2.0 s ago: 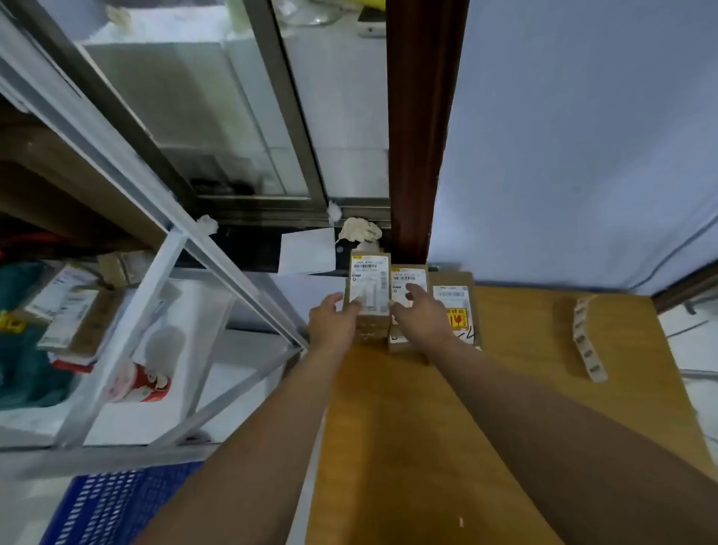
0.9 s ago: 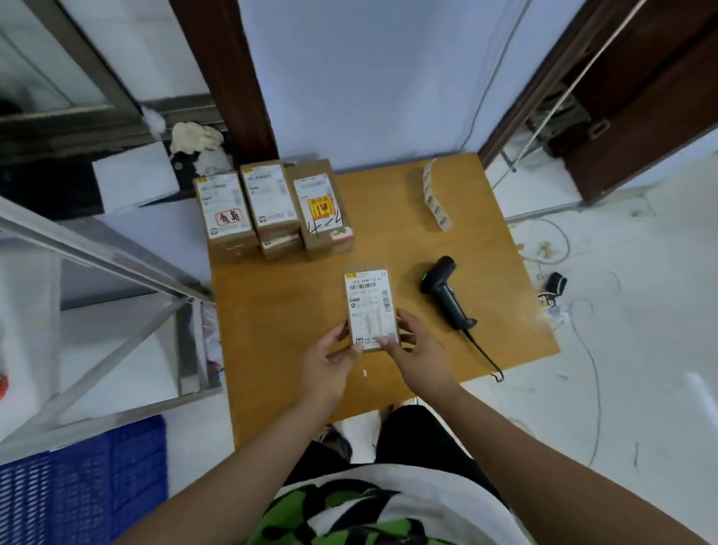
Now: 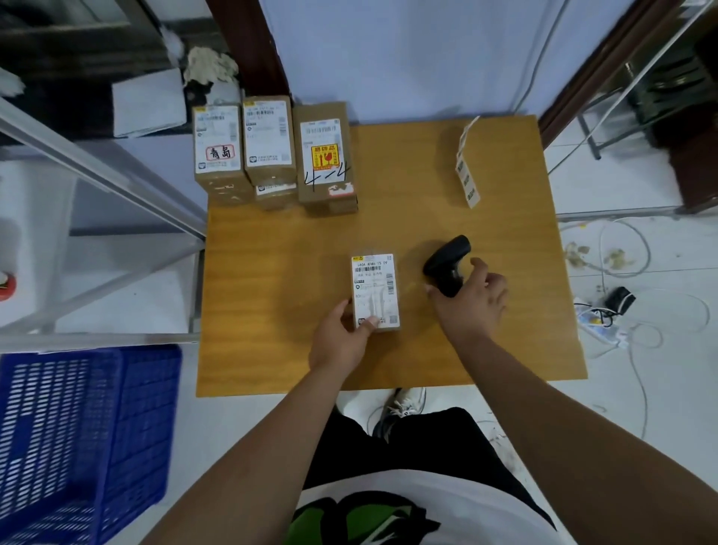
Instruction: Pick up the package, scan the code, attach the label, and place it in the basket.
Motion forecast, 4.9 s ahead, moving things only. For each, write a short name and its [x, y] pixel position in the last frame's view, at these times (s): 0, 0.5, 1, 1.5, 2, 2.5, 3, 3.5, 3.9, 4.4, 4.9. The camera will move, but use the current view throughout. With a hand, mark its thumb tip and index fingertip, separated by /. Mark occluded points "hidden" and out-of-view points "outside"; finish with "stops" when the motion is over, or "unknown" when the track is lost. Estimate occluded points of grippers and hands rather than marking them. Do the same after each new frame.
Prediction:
small cardboard box with white shipping label: [375, 292] [375, 290] [373, 293] [376, 290] [381, 282] [384, 273] [382, 266] stops
black handheld barcode scanner: [449, 273] [443, 275] [403, 285] [450, 273] [458, 279] [465, 283] stops
strip of white sticker labels: [464, 167] [464, 167] [464, 167] [464, 167] [464, 167] [464, 167] [469, 159] [346, 265] [250, 280] [222, 278] [295, 279]
small white sticker with black characters: hidden hidden hidden hidden hidden hidden hidden [333, 269] [225, 288] [211, 294] [257, 291]
left hand: [375, 313]/[346, 296] [378, 312]/[360, 300] [376, 318]/[362, 301] [374, 314]/[355, 296] [378, 307]/[361, 299] [377, 295]/[357, 286] [369, 292]/[359, 268] [336, 274]/[330, 240] [227, 297]/[217, 271] [199, 310]/[190, 306] [246, 295]/[246, 282]
right hand: [430, 288]/[473, 265] [430, 272]/[432, 276] [386, 277]/[388, 291] [438, 294]/[455, 279] [447, 301]/[469, 279] [481, 209]/[498, 208] [466, 175]/[464, 177] [344, 278]/[325, 275] [247, 267]/[246, 286] [226, 272]/[215, 279] [304, 310]/[301, 313]

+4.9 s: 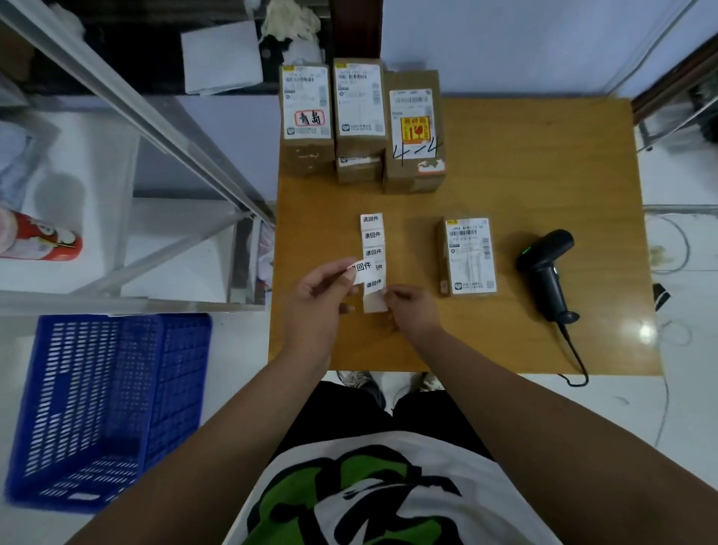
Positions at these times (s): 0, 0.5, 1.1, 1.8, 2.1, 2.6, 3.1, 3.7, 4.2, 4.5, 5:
small cardboard box with white shipping label: [469, 256] [469, 256] [469, 256] [469, 256] [476, 255] [421, 272] outside outside outside outside outside
small white sticker with black characters: [363, 270] [440, 279] [474, 263] [470, 265] [467, 263] [413, 280] outside outside outside outside [10, 508]
left hand: [351, 273]/[354, 260] [431, 275]/[427, 263] [467, 258]/[467, 255] [465, 256]/[440, 252] [449, 263]/[444, 262] [395, 303]/[381, 284] outside outside outside outside [22, 515]/[20, 519]
right hand: [384, 290]/[379, 294] [449, 292]/[434, 304] [479, 258]/[481, 268] [475, 262]/[495, 268] [483, 266]/[489, 245] [445, 283]/[439, 241] [119, 535]/[65, 496] outside outside outside [22, 502]/[21, 492]

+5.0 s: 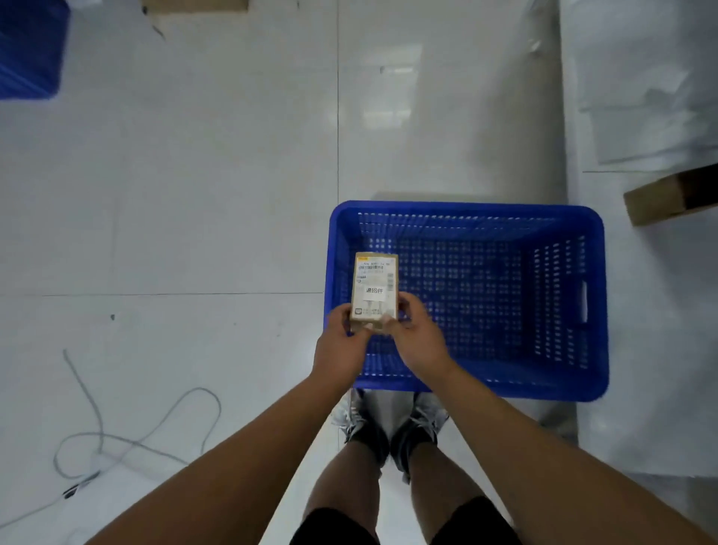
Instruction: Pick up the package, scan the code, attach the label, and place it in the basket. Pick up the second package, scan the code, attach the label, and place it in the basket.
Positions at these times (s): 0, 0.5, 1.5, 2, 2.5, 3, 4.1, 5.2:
small cardboard box with white shipping label: [375, 289] [368, 261] stops
small white sticker with black characters: [374, 292] [367, 267] hidden hidden hidden hidden hidden hidden
left hand: [370, 322]/[357, 307] [370, 281]/[365, 276] [489, 257]/[502, 230] unknown
right hand: [386, 315]/[391, 296] [373, 280]/[373, 267] [526, 252]/[550, 211] unknown

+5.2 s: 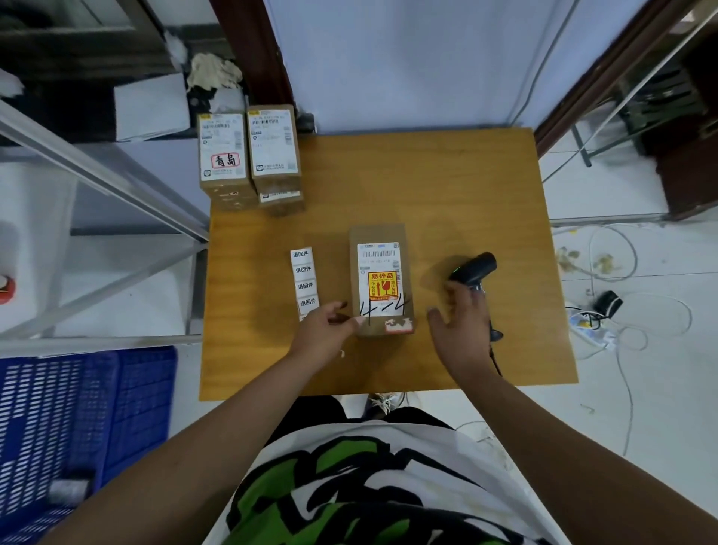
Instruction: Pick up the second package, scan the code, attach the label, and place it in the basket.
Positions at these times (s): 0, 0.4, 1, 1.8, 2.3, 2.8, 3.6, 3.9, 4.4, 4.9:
black handheld barcode scanner: [475, 284] [471, 286] [416, 268] [419, 274] [426, 275] [440, 283] stops
strip of white sticker labels: [305, 288] [305, 288] [305, 288] [305, 288] [306, 294] [308, 297] [369, 256] [358, 257] [301, 283] [300, 276]
small white sticker with black characters: [311, 317] [311, 317] [311, 317] [311, 317] [310, 319] [311, 321] [333, 291] [347, 271] [266, 267] [295, 292]
left hand: [361, 314]/[342, 298] [380, 311]/[353, 291] [378, 309]/[353, 299] [336, 300]/[325, 303] [331, 316]/[302, 311] [326, 329]/[300, 305] [354, 245]/[330, 229] [354, 267]/[347, 238] [253, 268]/[261, 267] [279, 290]/[278, 279]
right hand: [431, 310]/[445, 285] [456, 298]/[476, 294] [415, 255]/[401, 278] [423, 259]/[404, 281] [413, 291]/[422, 278] [434, 303]/[451, 281] [350, 278]/[342, 273] [346, 275]/[343, 282] [311, 306]/[290, 280] [306, 320]/[307, 316]

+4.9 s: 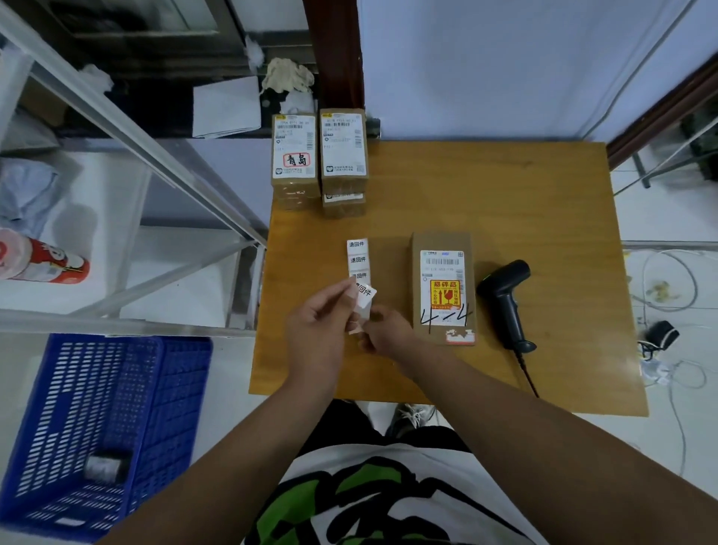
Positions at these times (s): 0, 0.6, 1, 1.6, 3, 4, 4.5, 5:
larger cardboard box with yellow fragile sticker: [443, 288] [443, 288] [443, 288] [448, 293] outside outside [59, 475] [91, 451]
small white sticker with black characters: [362, 293] [436, 306] [452, 295] [449, 298] outside outside [62, 474] [96, 449]
left hand: [352, 289]/[350, 278] [429, 302]/[425, 297] [443, 294]/[438, 293] [434, 288]/[408, 286] outside outside [72, 481]/[67, 485] [98, 459]/[98, 456]
right hand: [362, 322]/[361, 319] [447, 313]/[449, 316] [461, 292]/[462, 297] [459, 296]/[479, 282] outside outside [80, 463]/[68, 454] [106, 442]/[98, 436]

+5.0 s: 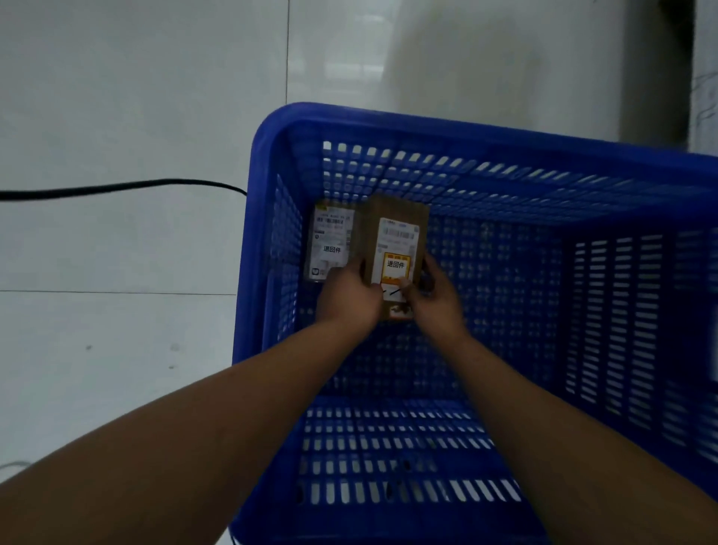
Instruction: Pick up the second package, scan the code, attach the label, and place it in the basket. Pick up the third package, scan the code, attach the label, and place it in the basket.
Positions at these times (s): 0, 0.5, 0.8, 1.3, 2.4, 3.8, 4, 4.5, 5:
small white sticker with black characters: [395, 267] [380, 265] [391, 270] [391, 270] hidden hidden hidden hidden hidden
left hand: [377, 281]/[371, 260] [372, 288]/[355, 270] [399, 269]/[388, 255] unknown
right hand: [403, 278]/[412, 250] [387, 282]/[396, 247] [411, 278]/[446, 240] unknown

